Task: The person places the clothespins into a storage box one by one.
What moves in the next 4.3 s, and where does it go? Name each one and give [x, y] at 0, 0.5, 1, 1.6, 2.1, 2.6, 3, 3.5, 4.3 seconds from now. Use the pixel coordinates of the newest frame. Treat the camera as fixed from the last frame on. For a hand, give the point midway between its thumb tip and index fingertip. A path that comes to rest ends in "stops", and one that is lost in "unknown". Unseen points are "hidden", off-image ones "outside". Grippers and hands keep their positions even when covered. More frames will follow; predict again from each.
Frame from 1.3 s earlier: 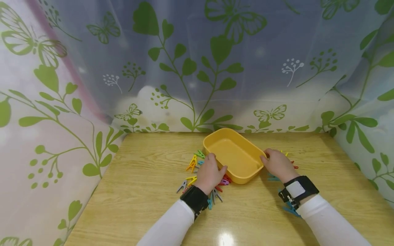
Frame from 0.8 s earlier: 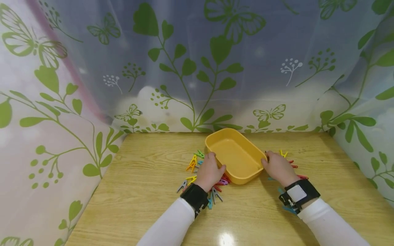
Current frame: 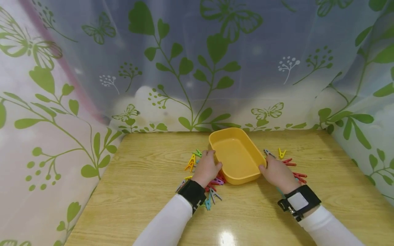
yellow plastic storage box: [237, 156] [238, 157] [237, 157] [238, 157] [238, 157] [239, 157] [239, 157] [240, 159] [241, 163]
left hand: [217, 155] [216, 154] [216, 153] [218, 156] [219, 166] [219, 164] [219, 162] [219, 163] [219, 168]
right hand: [260, 163] [257, 167] [256, 168] [258, 155] [255, 152] [256, 155] [257, 157] [258, 158] [260, 164]

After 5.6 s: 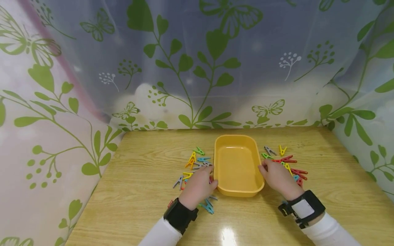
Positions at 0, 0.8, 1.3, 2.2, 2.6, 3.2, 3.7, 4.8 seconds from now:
yellow plastic storage box: [238, 165] [239, 169] [239, 173] [240, 177] stops
left hand: [215, 170] [216, 176] [216, 181] [215, 186] [215, 187] [215, 181] [217, 169] [215, 170]
right hand: [257, 165] [257, 169] [258, 173] [258, 178] stops

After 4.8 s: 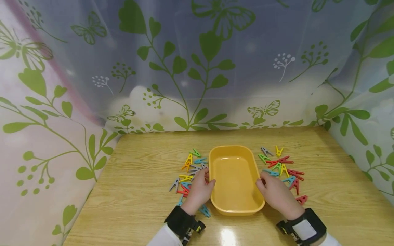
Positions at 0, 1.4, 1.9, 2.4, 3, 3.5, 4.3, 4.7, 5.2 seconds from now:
blue clothespin: hidden hidden [280, 189] [280, 189] [281, 190] hidden hidden [239, 201] [237, 206]
right hand: [255, 178] [256, 174] [269, 165] [276, 170] [271, 183] [268, 176] [237, 198] stops

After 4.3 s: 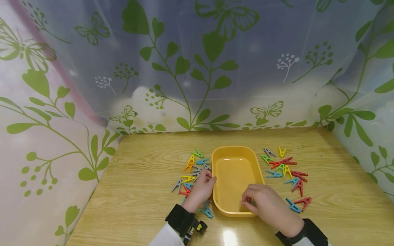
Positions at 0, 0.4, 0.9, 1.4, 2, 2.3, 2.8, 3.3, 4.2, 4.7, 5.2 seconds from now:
blue clothespin: [292, 182] [292, 182] [292, 182] [291, 182] [291, 182] [291, 182] [291, 180] [277, 187] [249, 201] stops
right hand: [240, 199] [239, 201] [238, 200] [255, 178] [281, 177] [281, 181] [281, 176] [282, 167] [245, 195] [244, 196] [257, 179]

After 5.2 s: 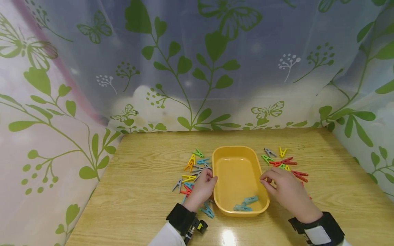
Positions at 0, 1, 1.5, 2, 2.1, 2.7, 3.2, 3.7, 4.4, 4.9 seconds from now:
blue clothespin: [292, 205] [292, 205] [292, 205] [291, 206] [291, 206] [286, 187] [263, 188] [252, 193] [252, 199] [253, 203]
right hand: [258, 179] [279, 188] [281, 193] [281, 195] [281, 195] [277, 178] [256, 179] [243, 189] [242, 194] [247, 184]

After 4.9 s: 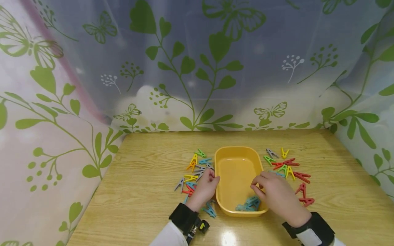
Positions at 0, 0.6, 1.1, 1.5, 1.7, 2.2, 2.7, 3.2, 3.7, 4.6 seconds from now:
red clothespin: [302, 189] [302, 189] [302, 189] [298, 191] [298, 191] [296, 187] [295, 179] [268, 183] [252, 191] hidden
right hand: [249, 184] [285, 178] [291, 187] [290, 188] [289, 189] [285, 186] [285, 176] [261, 176] [246, 190] [244, 194]

